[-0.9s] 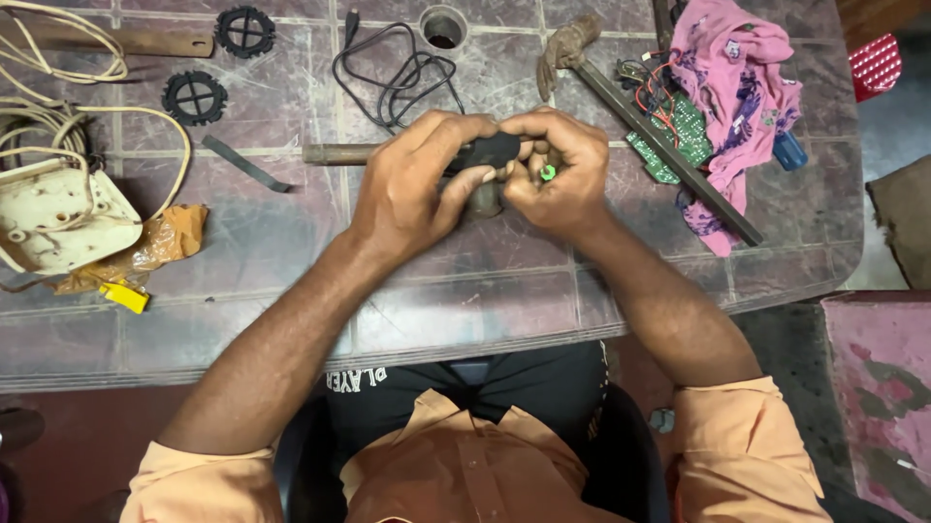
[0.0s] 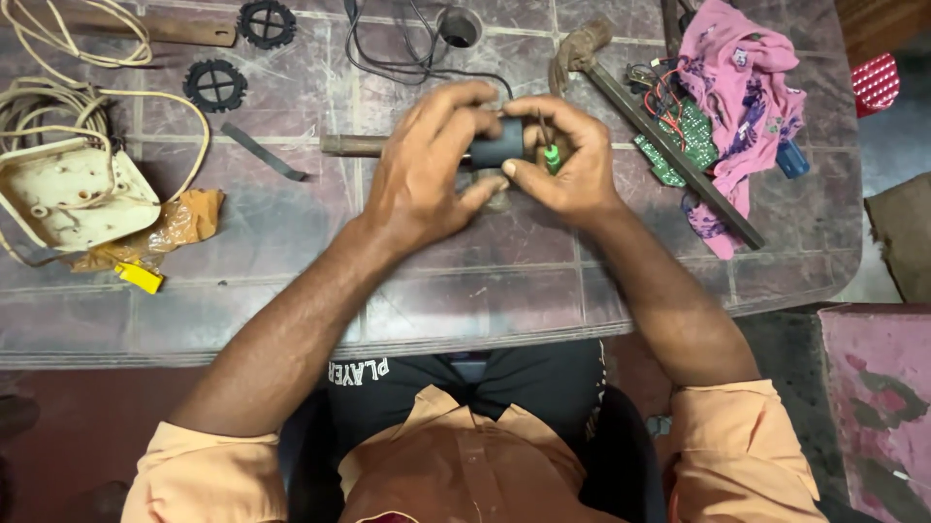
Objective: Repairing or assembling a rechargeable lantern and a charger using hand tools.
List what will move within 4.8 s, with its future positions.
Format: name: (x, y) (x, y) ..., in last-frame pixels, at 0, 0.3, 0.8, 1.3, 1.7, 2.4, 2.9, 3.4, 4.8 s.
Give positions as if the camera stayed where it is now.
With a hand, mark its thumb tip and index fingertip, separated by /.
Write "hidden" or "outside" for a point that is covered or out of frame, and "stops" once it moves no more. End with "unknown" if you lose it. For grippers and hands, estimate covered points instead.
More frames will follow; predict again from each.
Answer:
black plug-in charger with cable: (498, 142) (560, 154) (863, 85) (530, 156) (511, 191) (618, 167) (570, 240) (535, 245) hidden
green-handled screwdriver: (550, 151) (632, 134) (759, 106) (573, 137) (580, 102) (559, 130) (559, 130) (559, 130) hidden
left hand: (498, 182)/(488, 129) (500, 170)/(487, 106) (453, 149)/(461, 124) (284, 30)/(296, 16) (289, 46)/(320, 35) (250, 98)/(303, 104) (310, 118)/(359, 111) (500, 334)/(421, 142) (262, 57)/outside
right hand: (508, 168)/(510, 112) (584, 159)/(550, 122) (903, 95)/(862, 64) (555, 155)/(530, 107) (566, 108)/(555, 69) (618, 187)/(598, 123) (542, 214)/(534, 190) (559, 168)/(541, 175) (548, 90)/(606, 25)

